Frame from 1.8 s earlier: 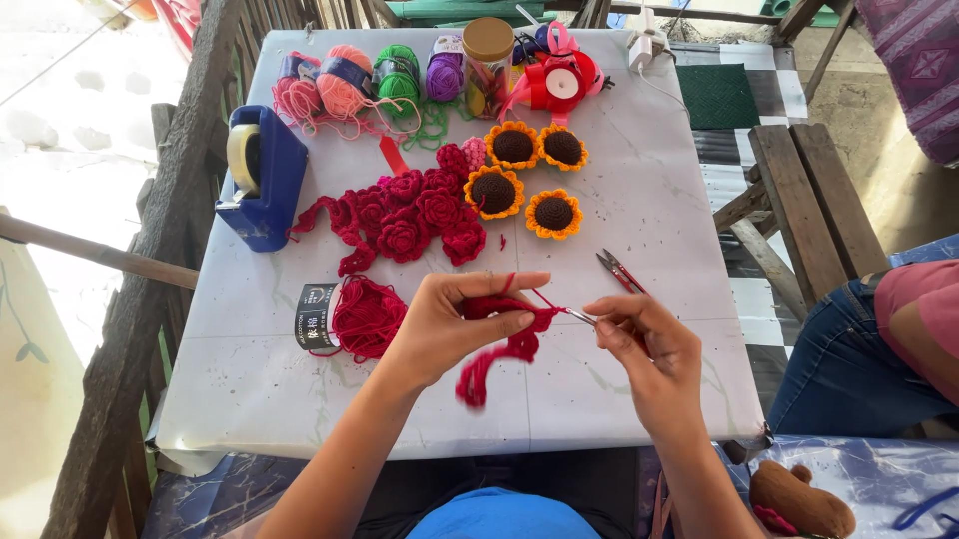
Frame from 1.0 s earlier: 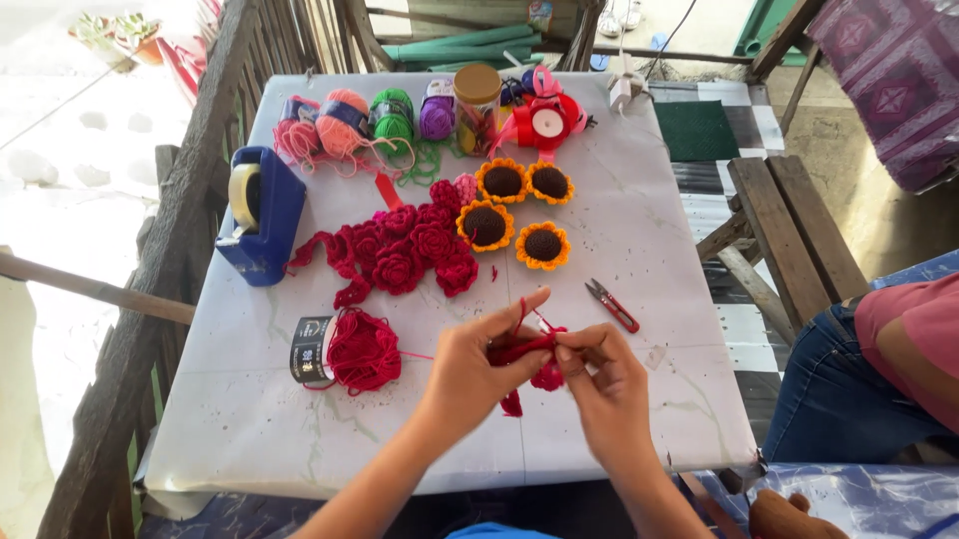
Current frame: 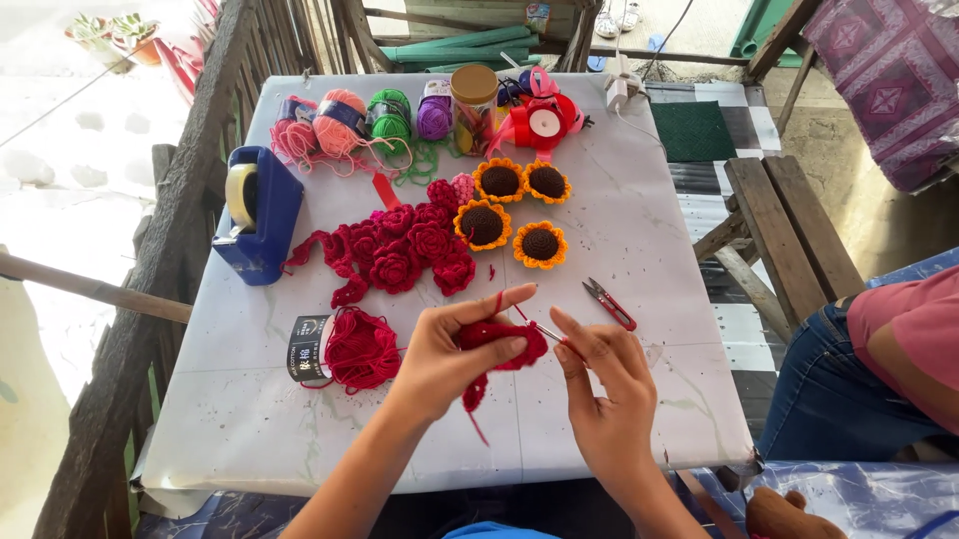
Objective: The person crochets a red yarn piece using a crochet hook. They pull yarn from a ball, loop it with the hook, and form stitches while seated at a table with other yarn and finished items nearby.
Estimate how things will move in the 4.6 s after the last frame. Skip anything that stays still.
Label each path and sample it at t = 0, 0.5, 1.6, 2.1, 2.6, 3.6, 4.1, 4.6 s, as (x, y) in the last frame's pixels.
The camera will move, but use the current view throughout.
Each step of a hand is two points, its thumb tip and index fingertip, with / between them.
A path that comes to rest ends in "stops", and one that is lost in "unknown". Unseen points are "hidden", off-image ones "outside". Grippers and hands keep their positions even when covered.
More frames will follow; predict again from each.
red crocheted strip: (506, 344) (512, 364) (529, 337) (513, 370) (497, 367) (503, 346) (505, 347) (535, 364)
crochet hook with red handle: (574, 349) (572, 351) (541, 335) (578, 355) (582, 336) (577, 334) (558, 345) (557, 320)
left hand: (526, 345)/(530, 288) (529, 351)/(539, 283) (531, 341)/(535, 343) (526, 349)/(538, 311) (520, 333)/(519, 312) (528, 322)/(525, 295) (520, 329)/(505, 265) (538, 330)/(540, 340)
right hand: (562, 347)/(559, 312) (560, 353)/(535, 326) (545, 340)/(547, 345) (555, 351)/(532, 338) (565, 330)/(545, 310) (569, 336)/(556, 312) (561, 345)/(540, 318) (564, 326)/(570, 323)

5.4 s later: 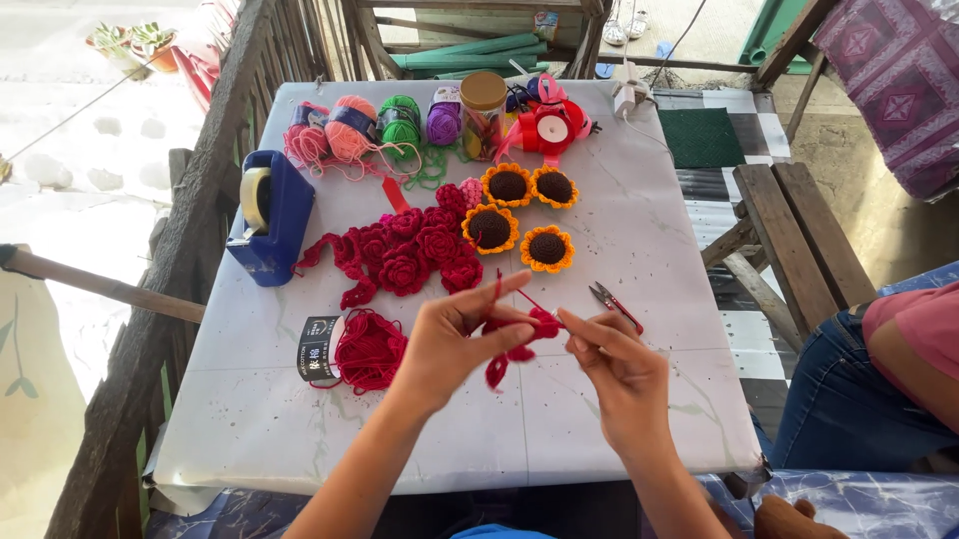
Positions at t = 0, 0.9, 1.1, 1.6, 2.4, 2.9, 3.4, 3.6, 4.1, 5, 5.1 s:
red crocheted strip: (517, 334) (506, 360) (539, 364) (496, 336) (512, 362) (521, 377) (541, 339) (532, 352) (552, 345) (517, 370) (519, 377)
crochet hook with red handle: (590, 343) (614, 350) (575, 348) (583, 350) (587, 353) (596, 353) (579, 352) (596, 350) (585, 353) (600, 347) (600, 349)
left hand: (529, 330)/(528, 278) (538, 337)/(539, 287) (557, 352)/(548, 286) (536, 337)/(532, 281) (535, 342)/(540, 295) (531, 347)/(534, 292) (540, 342)/(559, 344) (536, 343)/(539, 293) (548, 332)/(561, 331) (522, 325)/(524, 276) (523, 329)/(528, 285)
right hand: (573, 343)/(565, 313) (593, 340)/(561, 332) (570, 352)/(561, 339) (569, 347)/(552, 331) (582, 352)/(559, 320) (578, 346)/(580, 312) (564, 350)/(540, 317) (580, 351)/(570, 317) (569, 344)/(567, 325) (573, 336)/(558, 317) (574, 343)/(561, 319)

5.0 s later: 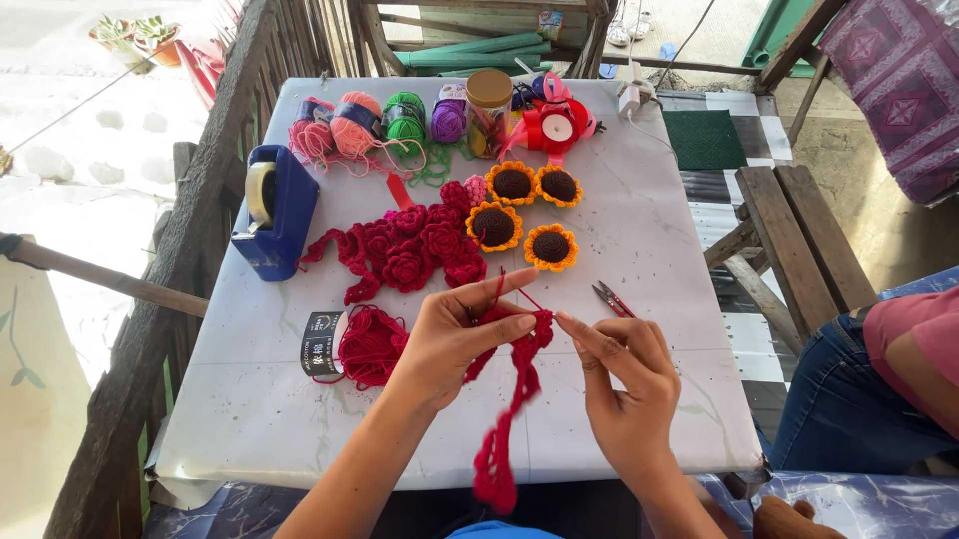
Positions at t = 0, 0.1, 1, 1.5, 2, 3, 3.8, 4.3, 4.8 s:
red crocheted strip: (523, 367) (526, 374) (565, 321) (515, 369) (502, 345) (511, 339) (533, 360) (536, 357) (542, 358)
crochet hook with red handle: (607, 344) (607, 347) (590, 345) (599, 350) (600, 339) (626, 349) (604, 347) (617, 354) (608, 360)
left hand: (529, 322)/(531, 274) (530, 326)/(535, 282) (538, 342)/(566, 325) (549, 337)/(542, 268) (534, 318)/(530, 273) (541, 340)/(544, 284) (557, 363)/(549, 258) (554, 355)/(547, 264) (568, 352)/(565, 306)
right hand: (580, 334)/(566, 314) (580, 340)/(569, 317) (573, 348)/(555, 306) (574, 340)/(558, 334) (585, 326)/(556, 306) (602, 336)/(567, 321) (591, 353)/(579, 321) (596, 345)/(585, 319) (590, 344)/(584, 345)

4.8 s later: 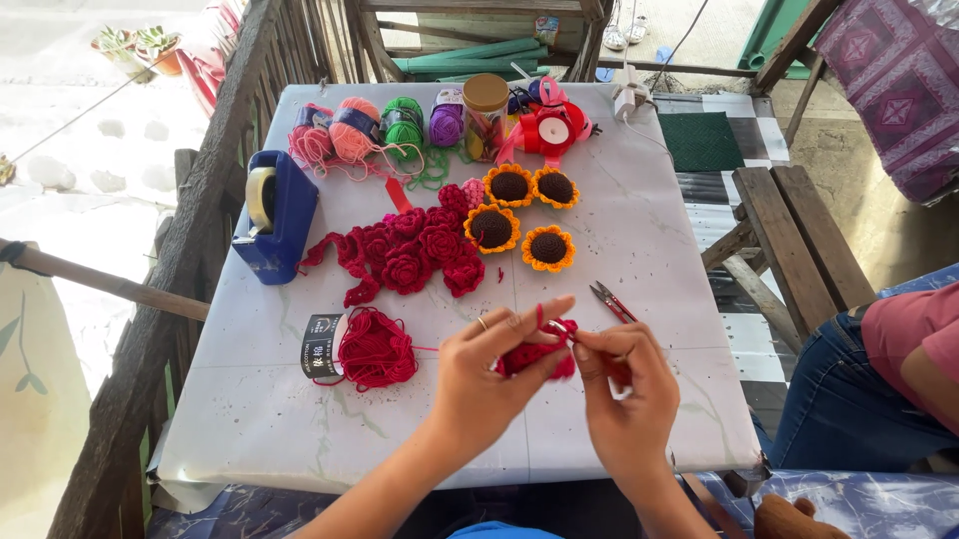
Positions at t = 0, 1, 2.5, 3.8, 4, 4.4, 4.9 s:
red crocheted strip: (536, 356) (507, 351) (533, 379) (526, 341) (543, 345) (502, 349) (513, 359)
crochet hook with red handle: (602, 358) (584, 338) (581, 353) (598, 349) (570, 341) (597, 343) (609, 360)
left hand: (563, 350)/(558, 304) (540, 335)/(534, 275) (538, 353)/(552, 304) (554, 335)/(548, 286) (550, 338)/(560, 309) (535, 328)/(520, 260) (549, 346)/(538, 281)
right hand: (584, 343)/(579, 343) (570, 335)/(570, 309) (565, 357)/(564, 356) (575, 340)/(563, 337) (563, 344)/(563, 342) (576, 346)/(557, 319) (581, 342)/(562, 334)

